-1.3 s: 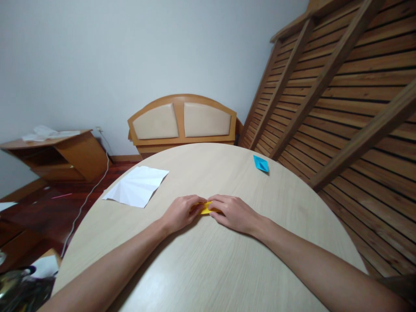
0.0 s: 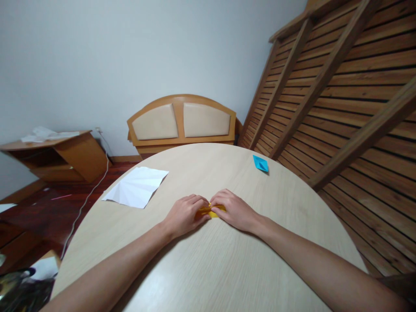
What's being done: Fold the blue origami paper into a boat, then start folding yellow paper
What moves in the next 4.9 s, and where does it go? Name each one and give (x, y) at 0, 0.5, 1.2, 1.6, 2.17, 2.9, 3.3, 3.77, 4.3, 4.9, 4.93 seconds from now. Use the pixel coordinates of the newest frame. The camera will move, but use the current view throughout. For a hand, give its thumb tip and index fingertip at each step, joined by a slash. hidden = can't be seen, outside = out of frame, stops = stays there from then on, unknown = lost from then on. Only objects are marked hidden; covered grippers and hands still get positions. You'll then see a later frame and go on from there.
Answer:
yellow origami paper: (209, 211) (210, 212) (212, 212) (212, 212) (210, 212) (207, 204) (204, 203) (206, 201) (212, 202) (215, 216) (215, 216)
left hand: (210, 215)/(209, 209) (206, 212)/(207, 208) (206, 213)/(208, 209) (206, 213)/(208, 210) (205, 214)/(211, 215) (208, 216)/(209, 198) (199, 207)/(197, 192) (200, 207)/(203, 190) (210, 216)/(212, 201) (206, 226)/(215, 208) (206, 226)/(215, 210)
right hand: (211, 208)/(209, 211) (211, 207)/(210, 210) (210, 204)/(211, 208) (211, 212)/(213, 211) (213, 216)/(206, 217) (205, 234)/(206, 203) (206, 235)/(207, 204) (205, 229)/(207, 201) (221, 237)/(221, 208) (221, 215)/(215, 216) (221, 215)/(215, 217)

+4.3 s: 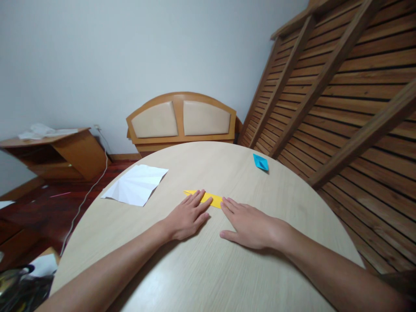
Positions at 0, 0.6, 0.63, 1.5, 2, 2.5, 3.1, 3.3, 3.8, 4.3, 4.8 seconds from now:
yellow origami paper: (212, 200) (215, 214) (214, 214) (213, 214) (213, 214) (213, 213) (212, 212) stops
left hand: (210, 215)/(212, 199) (205, 225)/(215, 207) (205, 224)/(214, 209) (205, 215)/(207, 213) (203, 215)/(206, 213) (203, 214)/(205, 213) (207, 206)/(206, 209) (206, 205)/(203, 210) (204, 203)/(202, 205) (203, 203)/(201, 205) (203, 203)/(202, 199)
right hand: (220, 236)/(220, 206) (220, 213)/(214, 215) (221, 214)/(215, 215) (220, 214)/(210, 212) (220, 214)/(210, 212) (216, 209)/(210, 210) (211, 207)/(211, 207) (209, 206)/(211, 207) (209, 201)/(211, 203) (212, 207)/(215, 207) (211, 205)/(215, 208)

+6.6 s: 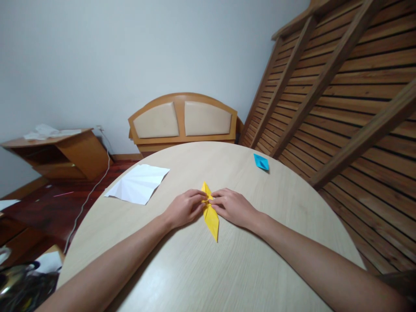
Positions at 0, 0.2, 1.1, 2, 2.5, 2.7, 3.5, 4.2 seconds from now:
yellow origami paper: (210, 211) (211, 211) (211, 212) (210, 209) (210, 198) (209, 196) (216, 213) (213, 208)
right hand: (212, 206)/(208, 204) (215, 205)/(211, 204) (223, 220)/(210, 205) (216, 208)/(207, 203) (216, 199)/(211, 200) (216, 199)/(211, 200) (221, 201)/(214, 204) (215, 199)/(212, 197)

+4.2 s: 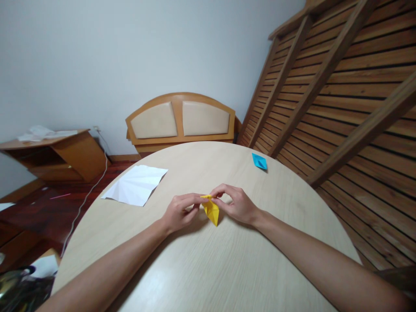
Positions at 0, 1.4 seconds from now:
yellow origami paper: (211, 209) (211, 195)
left hand: (197, 204)/(210, 203) (204, 200)/(206, 198)

